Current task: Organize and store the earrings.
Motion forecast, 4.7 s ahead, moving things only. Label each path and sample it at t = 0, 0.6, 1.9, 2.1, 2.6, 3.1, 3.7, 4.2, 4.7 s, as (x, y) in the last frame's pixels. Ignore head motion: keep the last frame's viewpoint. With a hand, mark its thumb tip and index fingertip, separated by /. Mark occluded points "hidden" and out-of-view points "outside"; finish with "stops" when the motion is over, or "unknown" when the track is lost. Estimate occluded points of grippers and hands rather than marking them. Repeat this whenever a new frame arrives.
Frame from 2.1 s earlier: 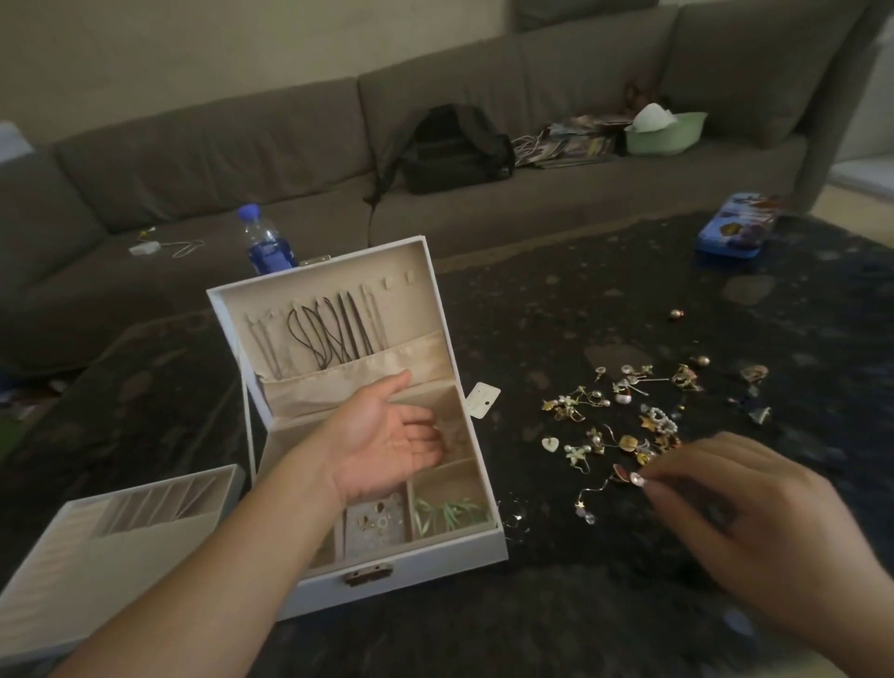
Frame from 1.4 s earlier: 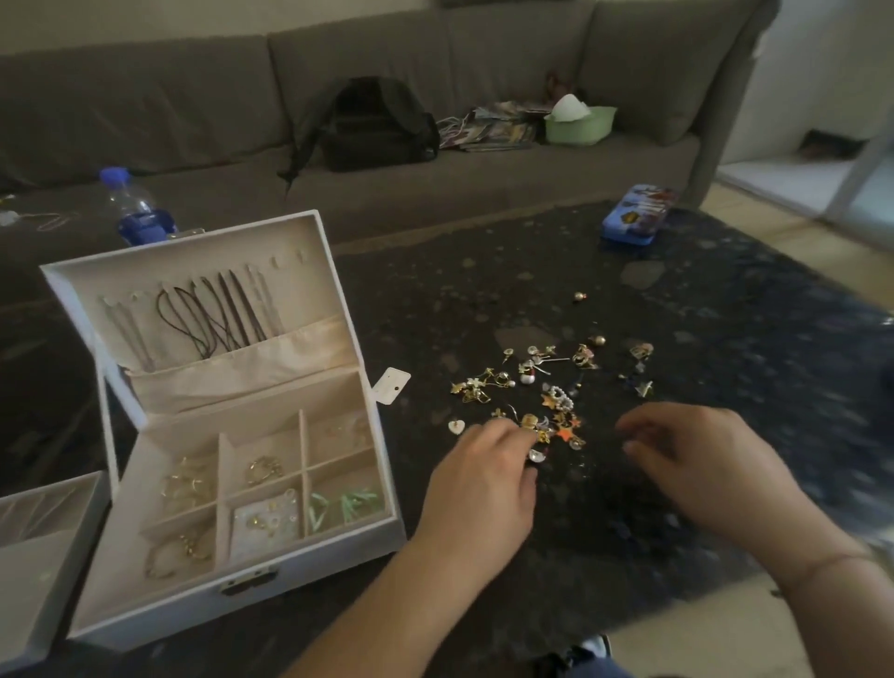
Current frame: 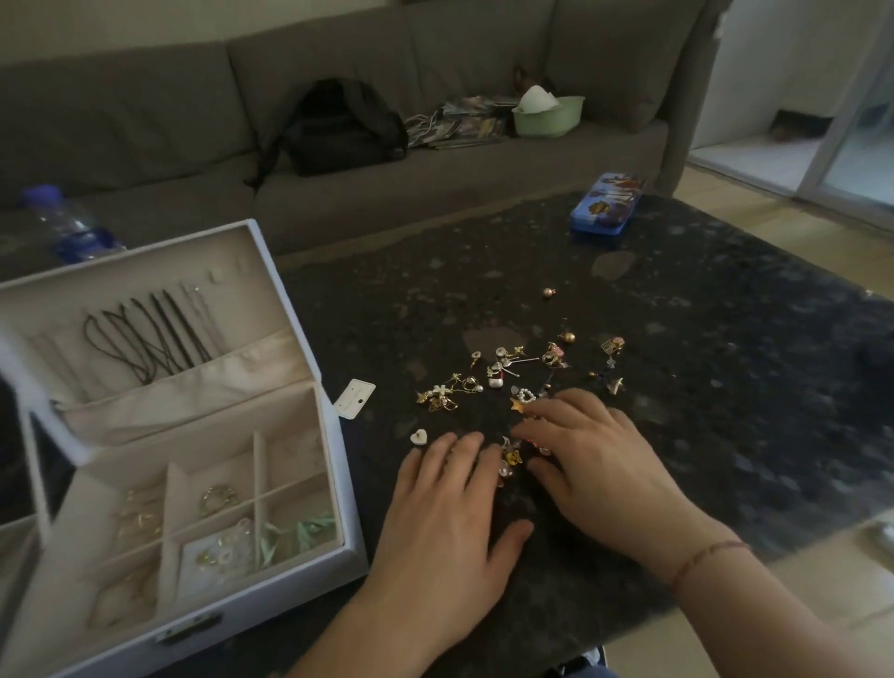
divided jewelry tray: (14, 566) (14, 566) outside outside (63, 545) (62, 567) (188, 513) (210, 505) (225, 500)
beige tray cover flap: outside outside outside (171, 455) (287, 483) (282, 511) (335, 506) (341, 508) (349, 501)
left hand: (531, 514)/(505, 434) outside outside outside (9, 677)/outside outside/(51, 547) (213, 498)/(219, 438) (231, 479)/(256, 430) (248, 472)/(245, 451)
right hand: (519, 454)/(498, 412) (446, 443)/(437, 414) outside (90, 588)/(122, 407) (261, 556)/(295, 427) (221, 554)/(273, 439) (243, 424)/(280, 435) (267, 417)/(286, 441) (274, 408)/(296, 431)

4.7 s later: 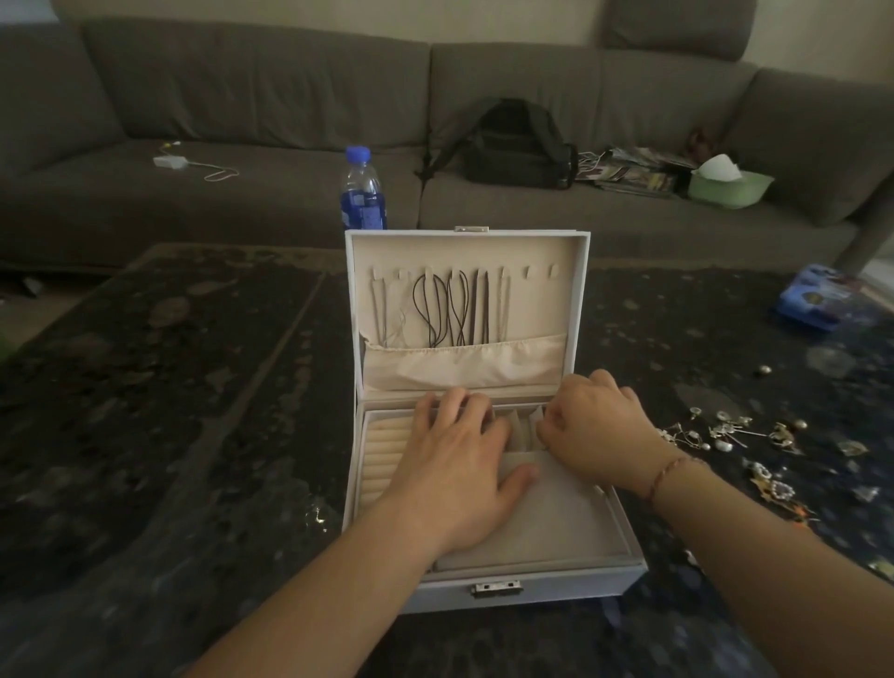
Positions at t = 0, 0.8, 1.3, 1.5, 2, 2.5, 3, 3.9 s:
white jewelry box: (471, 391) (471, 391) (473, 405) (478, 407) (515, 415) stops
divided jewelry tray: (503, 478) (493, 479) (485, 487) (486, 487) (524, 500) (543, 499) stops
beige tray cover flap: (545, 510) (534, 507) (515, 504) (509, 502) (540, 511) (549, 514) (370, 485) (319, 523)
left hand: (537, 461)/(504, 436) (519, 471)/(502, 413) (380, 460)/(372, 428) (373, 456)/(374, 431) (404, 459)/(390, 419) (407, 504)/(393, 457) (322, 420)/(360, 401) (545, 621)/(533, 601)
right hand: (541, 406)/(553, 433) (574, 405)/(580, 414) (595, 459)/(573, 478) (598, 478)/(578, 489) (634, 508)/(641, 490) (641, 494)/(636, 501) (408, 617)/(402, 510) (616, 590)/(624, 581)

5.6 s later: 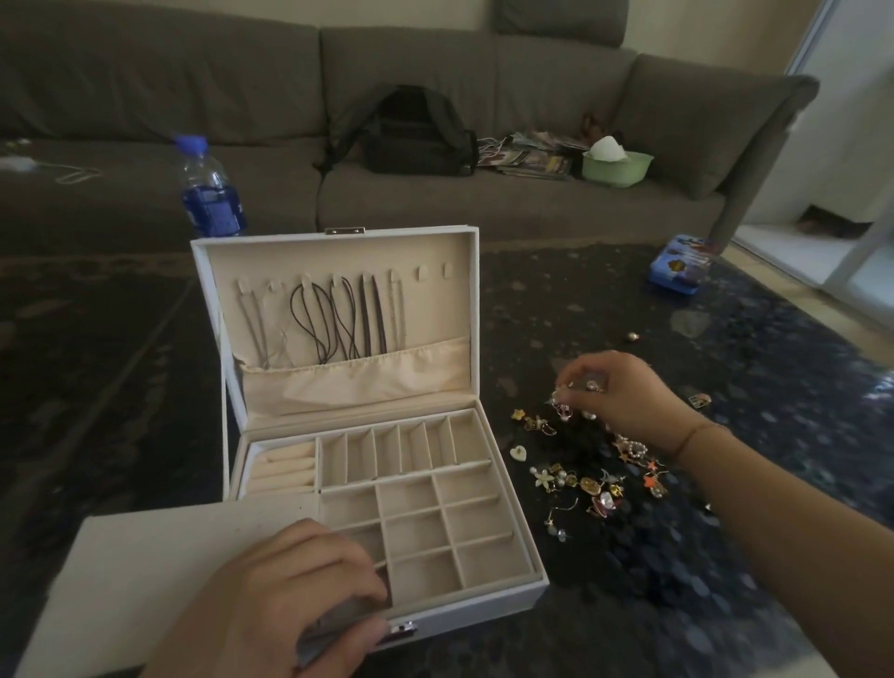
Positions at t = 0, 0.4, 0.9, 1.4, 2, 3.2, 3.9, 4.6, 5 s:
white flower pearl earring: (562, 401) (594, 378) (513, 455) (456, 444) (574, 397) (543, 383) (534, 373) (560, 362) (581, 368)
white flower pearl earring: (545, 479) (545, 479) (545, 479) (545, 479) hidden (552, 479) (587, 405) (603, 388) (610, 360)
left hand: (399, 636)/(395, 615) (436, 512)/(444, 488) (489, 442)/(536, 431) (463, 460)/(490, 466) (530, 349)/(584, 406) (482, 332)/(551, 392) (529, 374)/(550, 382) (555, 373)/(572, 375) (593, 400)/(595, 389)
right hand: (556, 394)/(556, 390) (594, 377)/(589, 377) (467, 462)/(477, 463) (551, 386)/(531, 381) (759, 403)/(745, 403) (560, 463)/(547, 451) (586, 401)/(590, 405) (609, 382)/(604, 385) (615, 352)/(612, 359)

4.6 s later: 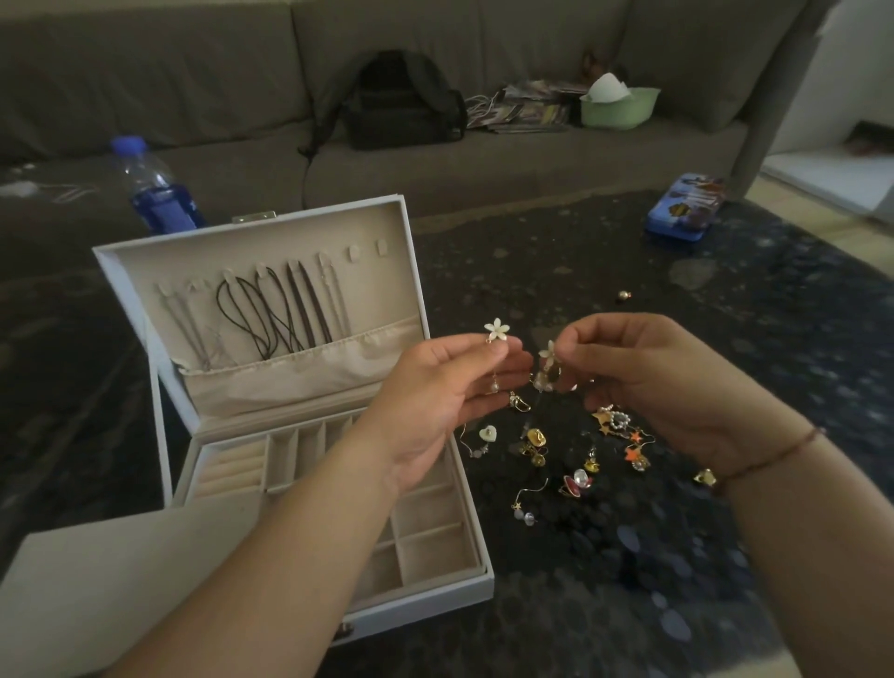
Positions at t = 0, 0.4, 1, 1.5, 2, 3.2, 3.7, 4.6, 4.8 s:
white flower pearl earring: (496, 337) (516, 342) (501, 332) (507, 340) (383, 358) (275, 480) (269, 509) (287, 505) (287, 505)
white flower pearl earring: (548, 361) (557, 329) (577, 328) (527, 344) (390, 353) (288, 480) (282, 504) (307, 501) (307, 501)
left hand: (500, 348)/(521, 348) (538, 375)/(548, 362) (531, 381)/(532, 346) (503, 349)/(533, 352) (401, 377)/(422, 370) (225, 627)/(263, 576) (229, 609)/(252, 588) (236, 614)/(286, 534) (241, 615)/(298, 525)
right hand: (552, 354)/(551, 358) (563, 319)/(558, 327) (588, 326)/(579, 329) (535, 338)/(533, 344) (387, 361)/(385, 348) (268, 461)/(269, 464) (271, 495)/(265, 503) (301, 485)/(288, 492) (375, 414)/(357, 415)

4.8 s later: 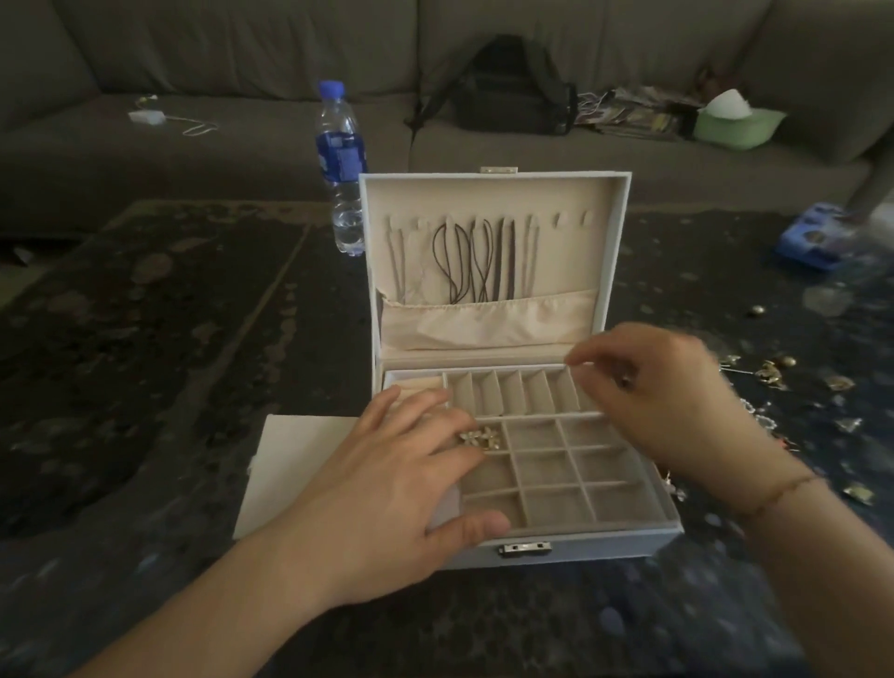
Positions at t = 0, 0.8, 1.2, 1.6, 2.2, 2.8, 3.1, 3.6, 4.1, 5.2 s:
thin dangling hook earring: (633, 424) (633, 424) (633, 424) (633, 424) (633, 424) (633, 424) (633, 424) (633, 424) (633, 424) (702, 380)
small bead earring: hidden hidden hidden hidden hidden (761, 410) (762, 382) (751, 378) (724, 355) (632, 430)
left hand: (511, 507)/(496, 453) (489, 482)/(468, 506) (593, 449)/(589, 459) (685, 404)/(677, 403) (706, 432)/(698, 416) (760, 410)/(764, 420) (749, 380)/(764, 399) (744, 362)/(753, 380) (729, 334)/(742, 360) (588, 303)/(631, 360)
right hand: (579, 369)/(564, 366) (803, 364)/(801, 365) (695, 423)/(696, 428) (696, 436)/(682, 428) (752, 432)/(757, 432) (803, 384)/(821, 383) (797, 379)/(796, 383) (761, 438)/(753, 431) (771, 475)/(741, 461) (708, 366)/(706, 380)

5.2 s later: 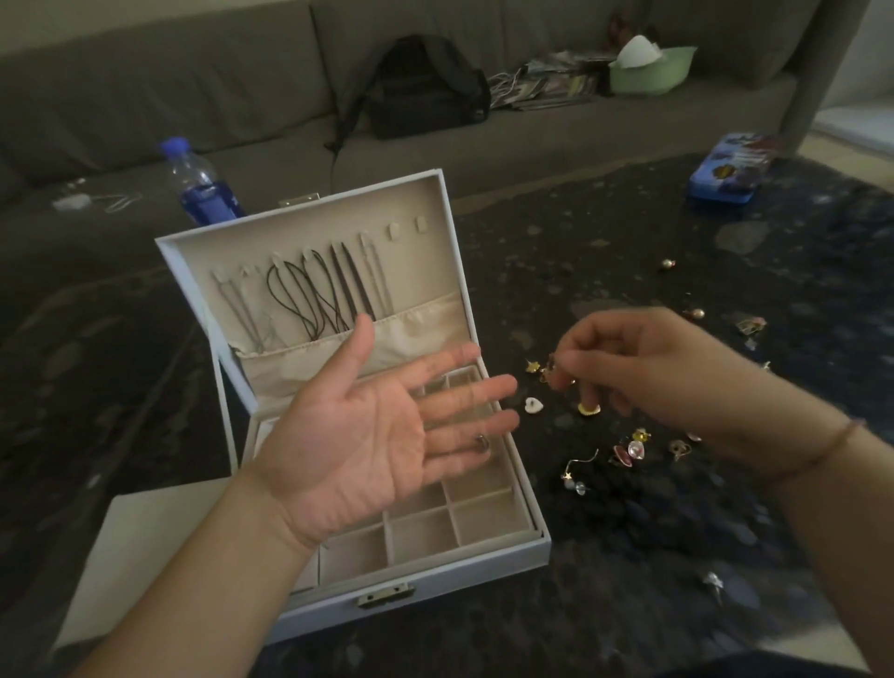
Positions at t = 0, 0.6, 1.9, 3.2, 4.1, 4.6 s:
beaded hook earring: (573, 479) (573, 479) (573, 479) (575, 483) (555, 507) (537, 528)
thin dangling hook earring: (552, 370) (573, 370) (574, 357) (715, 407) (685, 322) (521, 353)
left hand: (396, 322)/(485, 362) (574, 392)/(580, 371) (565, 356)/(555, 315) (588, 436)/(579, 442) unknown
right hand: (555, 354)/(552, 371) (601, 356)/(587, 367) (579, 359)/(570, 348) (712, 402)/(719, 410) (679, 320)/(674, 316) (520, 359)/(522, 365)

